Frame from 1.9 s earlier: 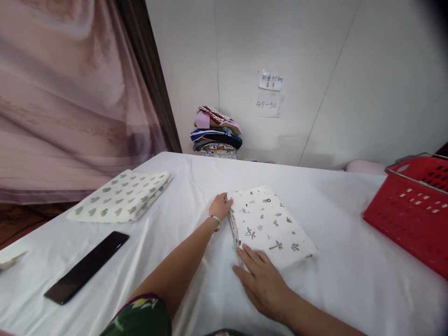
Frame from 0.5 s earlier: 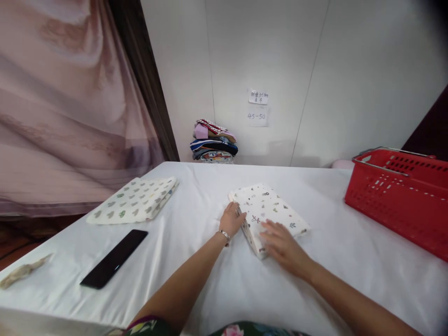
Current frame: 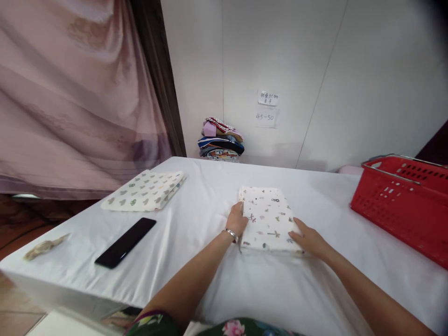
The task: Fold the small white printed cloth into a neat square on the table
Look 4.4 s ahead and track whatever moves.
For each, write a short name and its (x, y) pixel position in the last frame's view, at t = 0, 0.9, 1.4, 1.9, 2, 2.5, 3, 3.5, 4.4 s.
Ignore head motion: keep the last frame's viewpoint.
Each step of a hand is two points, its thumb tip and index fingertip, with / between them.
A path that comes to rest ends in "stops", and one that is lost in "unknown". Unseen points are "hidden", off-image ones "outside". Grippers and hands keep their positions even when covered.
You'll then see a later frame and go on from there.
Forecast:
white cloth with small plant print: (269, 218) (264, 221) (263, 222) (262, 222) (265, 221) (268, 221) (269, 221) (273, 222) (280, 223)
left hand: (244, 219)/(242, 203) (241, 229)/(242, 224) (242, 228)/(242, 221) (239, 225)/(240, 218) (240, 224)/(239, 217) (241, 220)/(236, 212) (247, 214)/(240, 214) (254, 208)/(248, 216) (262, 214)/(260, 217)
right hand: (292, 230)/(294, 217) (239, 201)/(239, 195) (235, 202)/(236, 195) (252, 212)/(250, 201) (272, 212)/(273, 202) (279, 215)/(282, 214) (287, 216)/(283, 220) (290, 220)/(289, 220) (297, 212)/(295, 209)

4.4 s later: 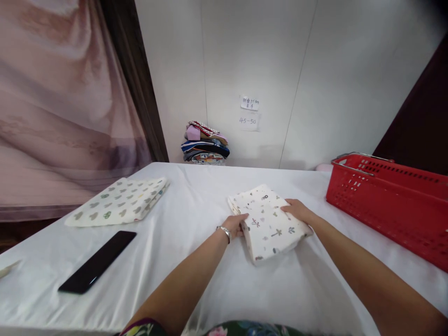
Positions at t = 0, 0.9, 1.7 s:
white cloth with small plant print: (267, 221) (255, 219) (266, 212)
left hand: (249, 214)/(248, 218) (260, 211)/(257, 214) (269, 214)/(267, 210)
right hand: (282, 209)/(280, 206) (256, 228)/(261, 213) (267, 221)/(269, 207)

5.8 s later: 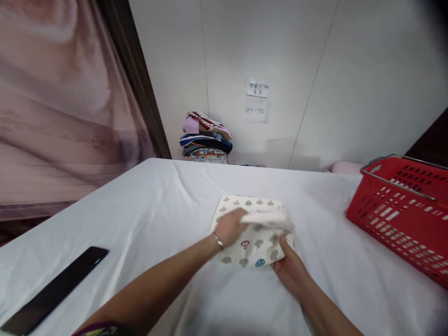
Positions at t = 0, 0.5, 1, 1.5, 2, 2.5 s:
cream mushroom-print cloth: (252, 231) (231, 220) (251, 233) (248, 232) (250, 233) (250, 280)
left hand: (246, 219)/(246, 217) (177, 222)/(177, 220) (200, 211)/(199, 210) (215, 202)/(219, 202) (197, 240)/(203, 237) (203, 245)/(200, 250)
right hand: (280, 235)/(272, 230) (286, 236)/(283, 225) unknown

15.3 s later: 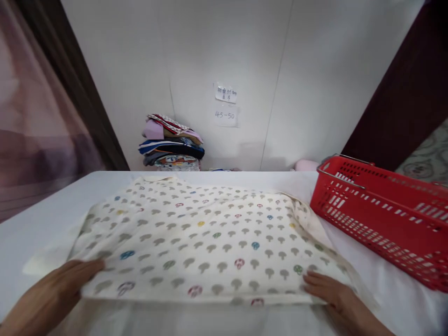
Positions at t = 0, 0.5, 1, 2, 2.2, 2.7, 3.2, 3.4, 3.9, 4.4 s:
cream mushroom-print cloth: (210, 241) (196, 245) (196, 235) (192, 249) (193, 252) (189, 252) (188, 256) (190, 257) (192, 256) (193, 253)
right hand: (324, 299)/(308, 287) (308, 237)/(313, 220) (279, 270)/(265, 247) (261, 269)/(248, 243) (251, 249)/(247, 234) (242, 233)/(240, 238) (254, 242)/(251, 242) (243, 257)/(236, 251) (235, 269)/(224, 250) (234, 274)/(223, 256)

